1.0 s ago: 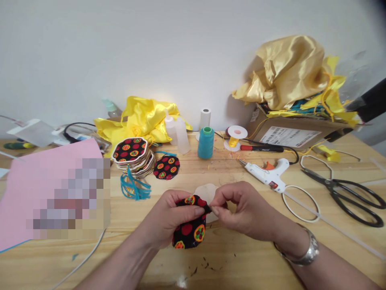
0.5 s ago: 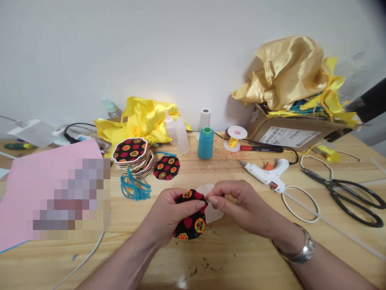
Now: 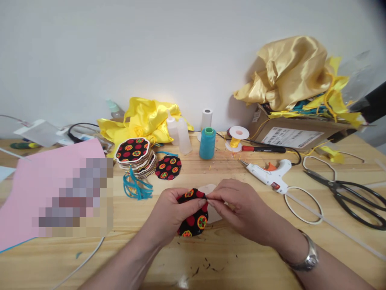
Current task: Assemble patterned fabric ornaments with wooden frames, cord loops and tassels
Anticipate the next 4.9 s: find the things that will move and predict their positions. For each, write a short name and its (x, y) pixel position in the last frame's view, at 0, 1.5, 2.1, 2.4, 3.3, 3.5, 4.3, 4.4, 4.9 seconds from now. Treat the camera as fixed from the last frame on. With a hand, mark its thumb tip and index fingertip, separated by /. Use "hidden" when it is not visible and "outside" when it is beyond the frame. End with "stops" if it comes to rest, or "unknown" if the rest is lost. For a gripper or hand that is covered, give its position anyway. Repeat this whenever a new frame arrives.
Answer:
black patterned fabric octagon: (192, 213) (196, 213) (207, 199) (207, 196) (215, 211) (213, 211) (223, 208) (221, 208) (231, 210)
left hand: (207, 200)/(204, 205) (203, 198)/(205, 198) (201, 193)/(205, 195) (191, 181)/(202, 191) (205, 198)/(208, 194) (197, 190)/(200, 198) (200, 206)/(208, 214) (199, 205)/(207, 211) (178, 182)/(183, 176)
right hand: (212, 203)/(207, 204) (215, 209)/(211, 209) (219, 182)/(224, 192) (219, 180)/(224, 191) (214, 195)/(222, 204) (213, 197)/(222, 207) (218, 192)/(228, 202) (217, 195)/(226, 205) (225, 194)/(239, 204)

